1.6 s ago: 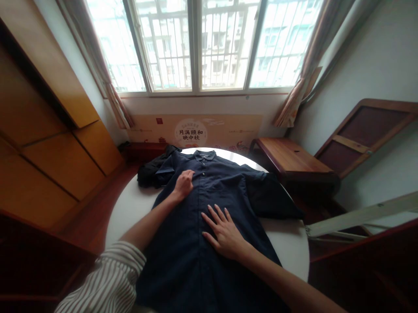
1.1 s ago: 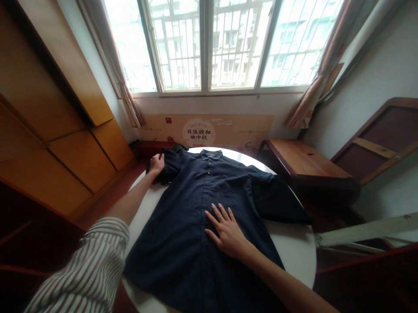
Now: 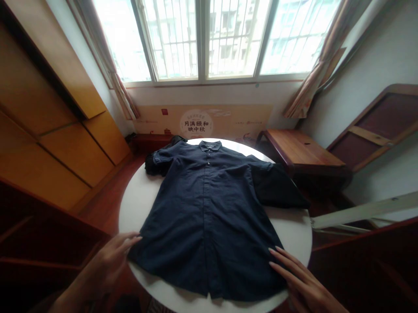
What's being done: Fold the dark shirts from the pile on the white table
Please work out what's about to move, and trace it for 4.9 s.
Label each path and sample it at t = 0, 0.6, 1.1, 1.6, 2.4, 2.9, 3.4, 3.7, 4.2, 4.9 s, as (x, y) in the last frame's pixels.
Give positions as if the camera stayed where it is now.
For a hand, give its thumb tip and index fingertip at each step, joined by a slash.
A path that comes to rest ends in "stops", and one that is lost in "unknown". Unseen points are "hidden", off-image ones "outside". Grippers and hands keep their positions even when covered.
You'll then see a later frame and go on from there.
left hand: (124, 254)/(142, 240) (131, 252)/(144, 245) (160, 227)/(166, 228) (192, 204)/(195, 195) (192, 204)/(196, 195) (192, 203)/(196, 195) (192, 203)/(196, 195) (191, 203)/(196, 195) (166, 159)/(161, 159) (193, 166)/(194, 162)
right hand: (288, 286)/(268, 263) (299, 289)/(275, 268) (282, 204)/(278, 199) unknown

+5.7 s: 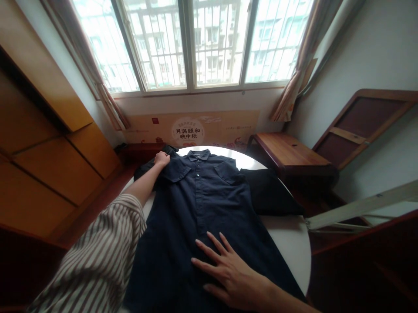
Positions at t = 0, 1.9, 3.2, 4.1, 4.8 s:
navy button-up shirt: (199, 215) (198, 225) (200, 219) stops
right hand: (210, 295)/(195, 259) outside/(284, 303) (183, 192)/(180, 190) outside/(212, 298) (210, 214)/(208, 199)

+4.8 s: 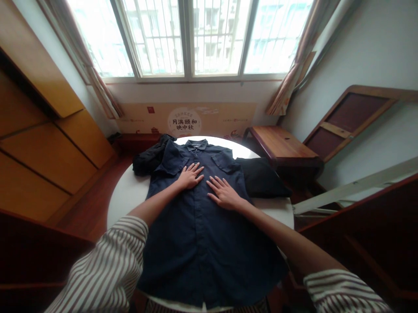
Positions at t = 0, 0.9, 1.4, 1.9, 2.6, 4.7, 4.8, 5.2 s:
navy button-up shirt: (199, 204) (197, 205) (197, 206) (197, 206) (197, 204) (203, 190) (204, 179) (201, 175)
left hand: (203, 177)/(203, 168) (143, 236)/(136, 218) (127, 256)/(131, 246) (115, 270)/(125, 264) (113, 273)/(118, 277) (122, 165)/(123, 160) (148, 147)/(148, 147) (169, 144)/(168, 139)
right hand: (208, 197)/(206, 184) (280, 258)/(285, 234) (284, 269)/(276, 259) (292, 270)/(283, 259) (287, 283)/(270, 275) (286, 173)/(278, 168) unknown

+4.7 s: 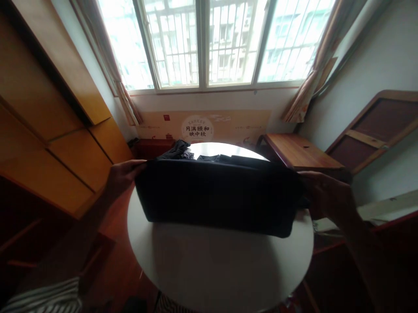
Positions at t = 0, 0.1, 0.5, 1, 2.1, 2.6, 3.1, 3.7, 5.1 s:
navy button-up shirt: (217, 193) (217, 183) (214, 180) (213, 182) (215, 217) (212, 220) (208, 219) (210, 219) (208, 221)
left hand: (147, 166)/(147, 161) (168, 151)/(167, 151) (185, 149)/(184, 145) (176, 201)/(181, 195) (136, 182)/(137, 181) (180, 162)/(178, 162) (188, 200)/(189, 188) (205, 192)/(210, 184) (173, 193)/(170, 194)

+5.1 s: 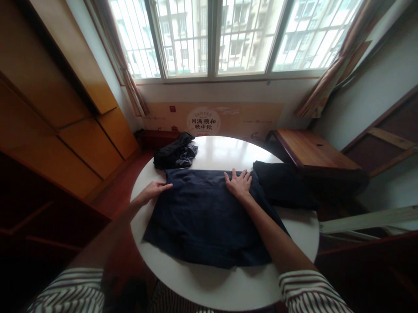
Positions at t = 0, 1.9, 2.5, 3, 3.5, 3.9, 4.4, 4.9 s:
navy button-up shirt: (208, 216) (243, 209) (243, 217) (207, 206) (211, 199) (213, 200) (213, 206) (211, 206)
left hand: (174, 185)/(171, 186) (293, 269)/(295, 231) (221, 178)/(213, 174) unknown
right hand: (225, 173)/(236, 168) (248, 171)/(248, 161) (265, 222)/(276, 210) (234, 220)/(231, 216) (230, 177)/(233, 182) (230, 168)/(231, 169) (211, 163)/(211, 163) (194, 163)/(195, 164)

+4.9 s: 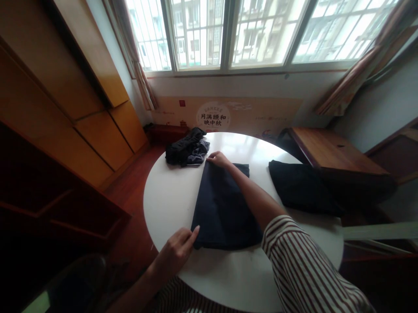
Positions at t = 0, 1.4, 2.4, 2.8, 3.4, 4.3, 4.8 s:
left hand: (188, 240)/(202, 224) (233, 248)/(241, 238) (216, 165)/(216, 165) (221, 167)/(221, 165) (233, 173)/(235, 170) (231, 168)/(233, 162) (220, 166)/(213, 168)
right hand: (207, 159)/(207, 161) (222, 174)/(223, 167) (232, 183)/(232, 171) (214, 214)/(206, 194) (230, 263)/(219, 226) (221, 254)/(209, 226) (236, 170)/(243, 168)

